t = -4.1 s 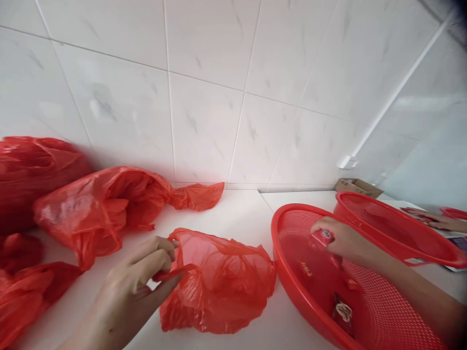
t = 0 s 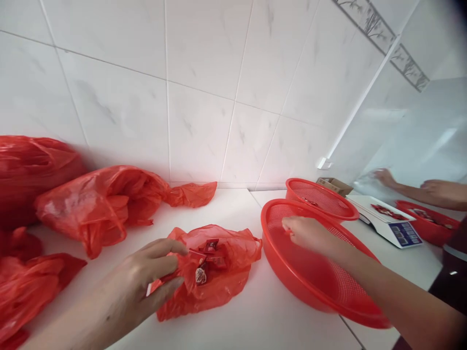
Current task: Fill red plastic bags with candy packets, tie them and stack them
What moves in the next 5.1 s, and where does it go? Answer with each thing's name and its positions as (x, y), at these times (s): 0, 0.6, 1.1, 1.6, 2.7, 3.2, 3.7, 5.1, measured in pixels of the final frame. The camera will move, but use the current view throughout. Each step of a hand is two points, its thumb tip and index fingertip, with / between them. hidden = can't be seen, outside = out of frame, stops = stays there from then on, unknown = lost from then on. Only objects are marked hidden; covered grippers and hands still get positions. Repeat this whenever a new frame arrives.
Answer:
red plastic bag: (208, 270) (200, 282) (202, 279) (204, 275) (205, 236) (207, 240) (209, 231) (218, 261)
red plastic colander basket: (325, 262) (325, 262) (331, 258) (375, 274) (327, 247) stops
small red and yellow candy packets: (287, 230) (245, 245) (198, 262) (198, 262) hidden hidden hidden hidden
left hand: (179, 277)/(188, 277) (167, 281)/(168, 284) unknown
right hand: (300, 237)/(300, 236) (228, 254)/(221, 246) (314, 283)/(284, 253) (328, 287)/(313, 266) (263, 225)/(256, 204) (210, 238)/(210, 239) (220, 223)/(221, 203) (209, 233)/(213, 236)

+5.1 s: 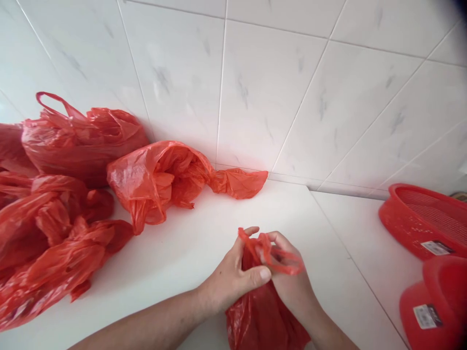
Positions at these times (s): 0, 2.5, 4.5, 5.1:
red plastic bag: (264, 301) outside (37, 184) (37, 184)
red plastic bag: (239, 183) (239, 183) (272, 273) (262, 235)
left hand: (271, 267)/(263, 233) outside/(7, 175) (260, 255)/(261, 238) (237, 229)/(236, 230)

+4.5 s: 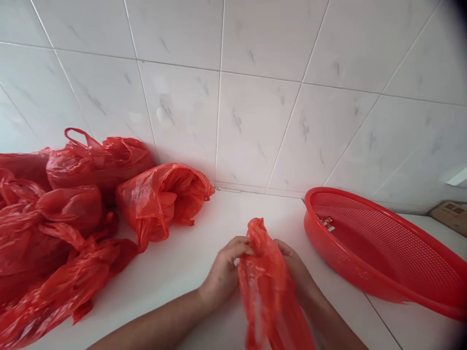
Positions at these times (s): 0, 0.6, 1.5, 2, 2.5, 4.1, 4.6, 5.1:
red plastic bag: (269, 287) (257, 248) (256, 250) (250, 273) (260, 301) (269, 323) (267, 320) (261, 318)
bunch of red and white candy packets: (326, 224) (326, 224) (326, 224) (326, 224) (326, 224) (326, 224) (322, 250) (317, 283)
left hand: (256, 267)/(256, 251) (235, 243)/(233, 244) (211, 213)/(212, 214) (236, 257)/(245, 255) (219, 262)/(232, 251) (221, 273)/(214, 256) stops

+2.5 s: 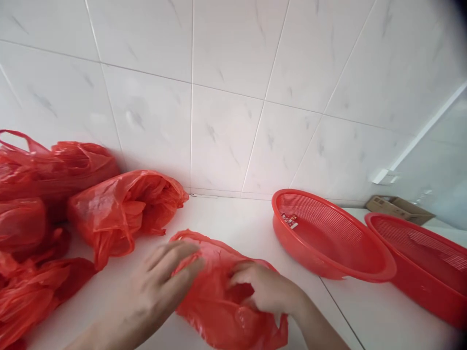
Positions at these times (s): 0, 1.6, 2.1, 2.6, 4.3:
red plastic bag: (226, 297) (235, 315) (233, 313) (228, 313) (228, 341)
bunch of red and white candy packets: (290, 221) (290, 221) (286, 244) (282, 274) (217, 293)
dark red and white candy packets: hidden hidden outside outside (318, 274)
left hand: (189, 266)/(202, 254) (191, 277)/(185, 262) (192, 277)/(186, 262) (191, 277)/(186, 265) (191, 283)/(189, 260)

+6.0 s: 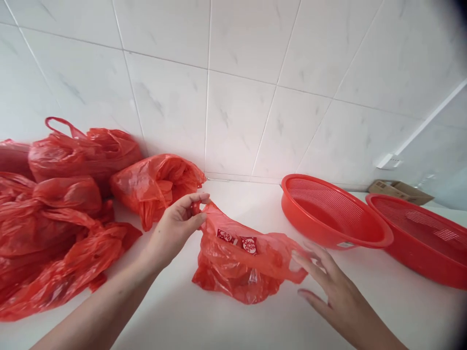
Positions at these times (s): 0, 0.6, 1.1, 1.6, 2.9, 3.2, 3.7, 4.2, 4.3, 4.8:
red plastic bag: (241, 261) (273, 259) (257, 239) (249, 228) (249, 243) (254, 253) (252, 251) (252, 254) (252, 258) (257, 258)
left hand: (211, 212)/(211, 198) (228, 190)/(224, 161) unknown
right hand: (305, 284)/(296, 259) (337, 240)/(330, 228) unknown

